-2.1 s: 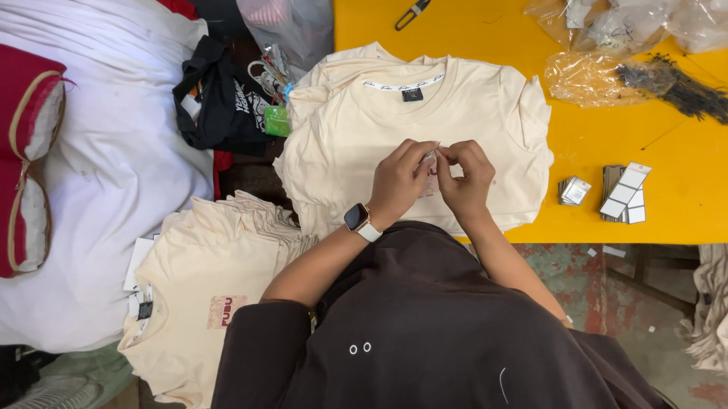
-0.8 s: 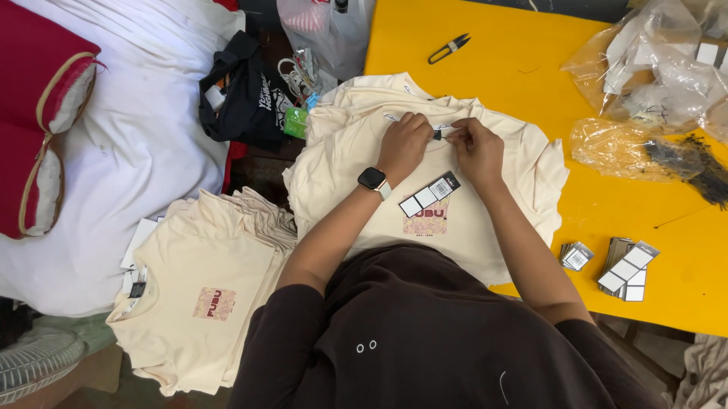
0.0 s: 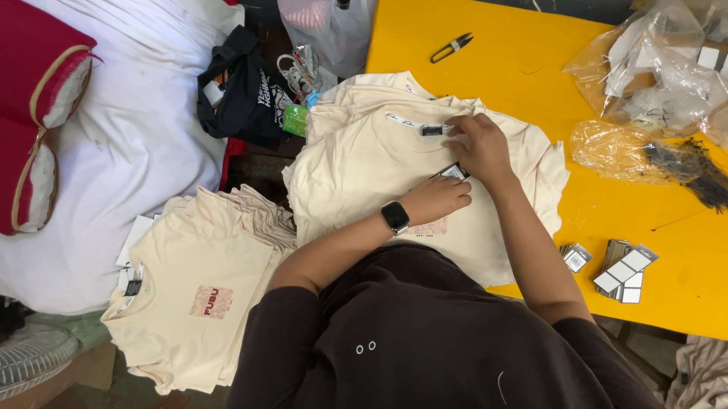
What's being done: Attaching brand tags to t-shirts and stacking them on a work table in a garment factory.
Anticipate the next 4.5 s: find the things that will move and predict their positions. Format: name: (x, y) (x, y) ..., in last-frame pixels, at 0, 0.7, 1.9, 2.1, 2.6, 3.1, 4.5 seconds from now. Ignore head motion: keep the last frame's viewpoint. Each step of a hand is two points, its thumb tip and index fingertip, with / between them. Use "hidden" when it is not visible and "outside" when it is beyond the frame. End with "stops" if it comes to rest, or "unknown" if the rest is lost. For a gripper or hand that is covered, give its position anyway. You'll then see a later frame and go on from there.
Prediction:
cream FUBU t-shirt: (430, 191) (430, 191) (430, 191) (430, 191) (430, 191) (428, 193) (388, 367)
black-and-white hang tag set: (447, 177) (436, 175) (419, 181) (419, 178) (421, 187) (424, 183) hidden
thin black tag string: hidden hidden (424, 147) (425, 148) (419, 155) (413, 162) hidden
left hand: (455, 198)/(463, 201) (470, 190)/(471, 186) (419, 147)/(419, 148) (417, 147)/(421, 151) (409, 149)/(417, 152) (307, 220)/(307, 220) outside
right hand: (450, 146)/(449, 124) (445, 142)/(445, 127) (426, 138)/(419, 139) (426, 141)/(415, 143) (420, 151)/(416, 145) (532, 246)/(545, 252) (530, 327)/(551, 290)

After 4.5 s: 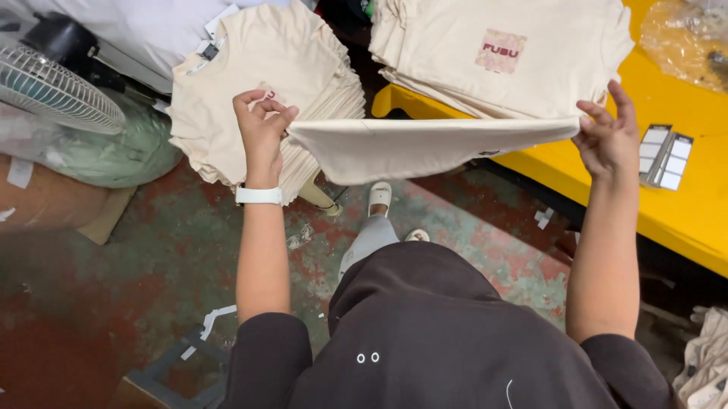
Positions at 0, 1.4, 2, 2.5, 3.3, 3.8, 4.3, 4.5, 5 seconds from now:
cream FUBU t-shirt: (432, 143) (402, 249) (414, 177) (435, 91) (363, 139) (211, 32) (251, 94) (248, 88) (248, 81)
left hand: (293, 110)/(262, 97) (312, 276)/(311, 279) (287, 179)/(274, 166) (276, 146)/(292, 128) (204, 204)/(213, 195) (19, 120)/(25, 111) (236, 196)/(238, 187) (244, 169)/(235, 160) (299, 197)/(295, 197)
right hand: (582, 120)/(612, 85) (494, 242)/(490, 229) (540, 170)/(540, 155) (579, 88)/(592, 67) (483, 67)/(477, 58) outside (346, 61)/(340, 43) (337, 85)/(330, 73) (373, 143)/(375, 143)

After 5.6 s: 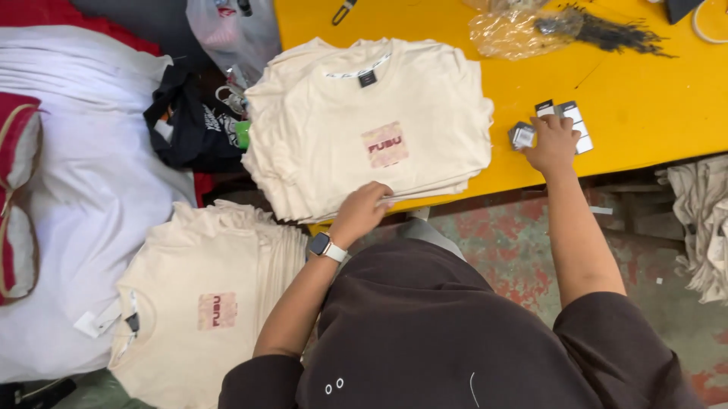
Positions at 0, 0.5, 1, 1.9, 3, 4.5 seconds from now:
long black-and-white hang tag: hidden (553, 111) (553, 111) (578, 128) (542, 98) (450, 118)
small barcode tag: (522, 136) (522, 136) (529, 138) (511, 147) (536, 94) (447, 105)
thin black tag string: hidden hidden hidden hidden (613, 57) (470, 85)
left hand: (388, 208)/(392, 195) (499, 164)/(497, 161) (541, 137)/(519, 129) (522, 135)/(514, 136) (547, 79)/(542, 62) (447, 99)/(448, 78)
right hand: (522, 151)/(533, 120) (532, 146)/(533, 122) (542, 146)/(547, 110) (585, 104)/(591, 100) (624, 50)/(629, 52) (466, 88)/(468, 84)

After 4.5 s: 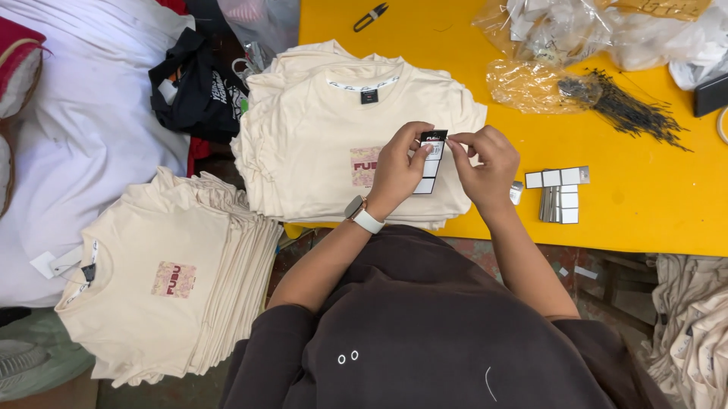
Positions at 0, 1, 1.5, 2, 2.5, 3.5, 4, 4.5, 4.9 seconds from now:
long black-and-white hang tag: (429, 162) (370, 137) (348, 130) (371, 148) (371, 148) (379, 130) (360, 126) (354, 125) (360, 133)
small barcode tag: (432, 147) (374, 132) (378, 136) (382, 139) (382, 139) (383, 126) (365, 112) (359, 111) (364, 120)
thin black tag string: (452, 139) (377, 131) (381, 110) (383, 92) (383, 94) (368, 92) (361, 90) (358, 93) (362, 104)
left hand: (428, 144)/(433, 124) (356, 138)/(363, 123) (376, 146)/(372, 149) (369, 101)/(371, 97) (368, 94)/(369, 99) (393, 145)/(398, 146) (355, 99)/(354, 99) (348, 92)/(349, 92) (354, 102)/(356, 102)
right hand: (447, 139)/(449, 137) (375, 134)/(377, 131) (375, 137)/(372, 135) (395, 95)/(385, 87) (379, 96)/(379, 65) (367, 102)/(365, 83) (354, 78)/(352, 76) (356, 82)/(352, 83) (358, 93)/(355, 98)

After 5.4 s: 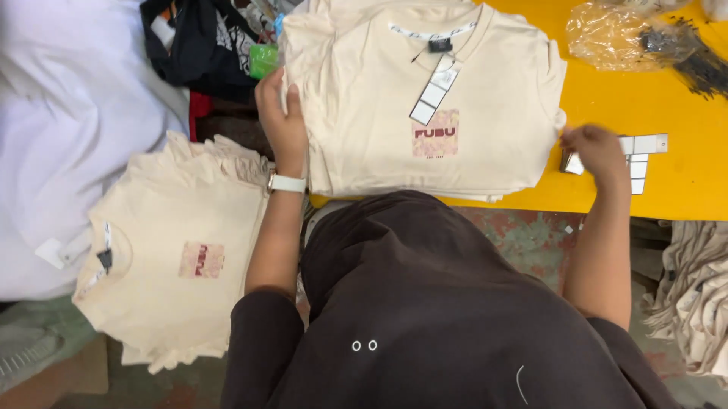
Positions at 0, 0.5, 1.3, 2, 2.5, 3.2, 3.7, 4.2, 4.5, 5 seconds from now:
cream FUBU t-shirt: (436, 108) (432, 110) (442, 260) (363, 269) (362, 311) (319, 262) (330, 321) (191, 328) (84, 293) (194, 241)
long black-and-white hang tag: (436, 91) (436, 91) hidden hidden hidden hidden hidden (285, 326) (206, 297) (47, 237)
left hand: (289, 86)/(281, 69) (338, 176)/(332, 181) (239, 334)/(232, 356) outside outside/(249, 407) (277, 399)/(275, 391) outside outside outside (243, 320)/(227, 307)
right hand: (570, 134)/(564, 145) (546, 158)/(560, 154) (623, 179)/(629, 160) (574, 147)/(574, 148) (431, 240)/(425, 221) (426, 236)/(409, 231) (413, 259)/(399, 257) (205, 217)/(166, 234) (184, 204)/(170, 219) (290, 226)/(268, 209)

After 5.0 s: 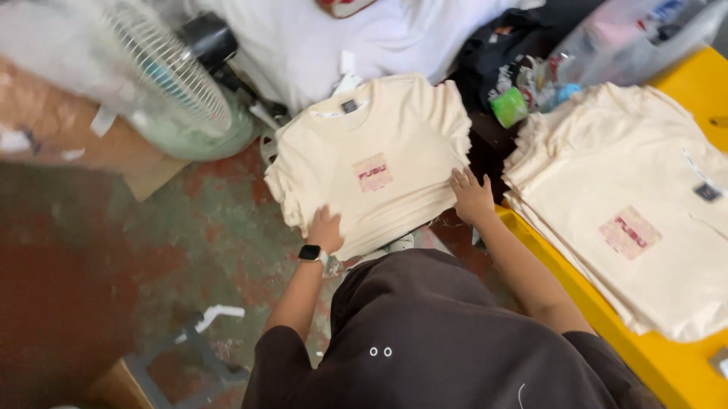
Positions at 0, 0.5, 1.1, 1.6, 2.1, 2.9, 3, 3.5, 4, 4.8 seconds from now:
cream FUBU t-shirt: (369, 157) (347, 142) stops
long black-and-white hang tag: outside outside outside outside outside outside outside outside outside (726, 230)
small barcode tag: hidden (714, 356) (714, 356) (683, 345) outside outside outside outside outside (700, 224)
left hand: (347, 234)/(344, 216) (484, 230)/(492, 219) (638, 344)/(632, 333) outside/(725, 343) outside outside outside outside outside outside
right hand: (454, 204)/(450, 181) (569, 319)/(566, 316) (699, 360)/(726, 348) outside outside outside outside outside outside outside

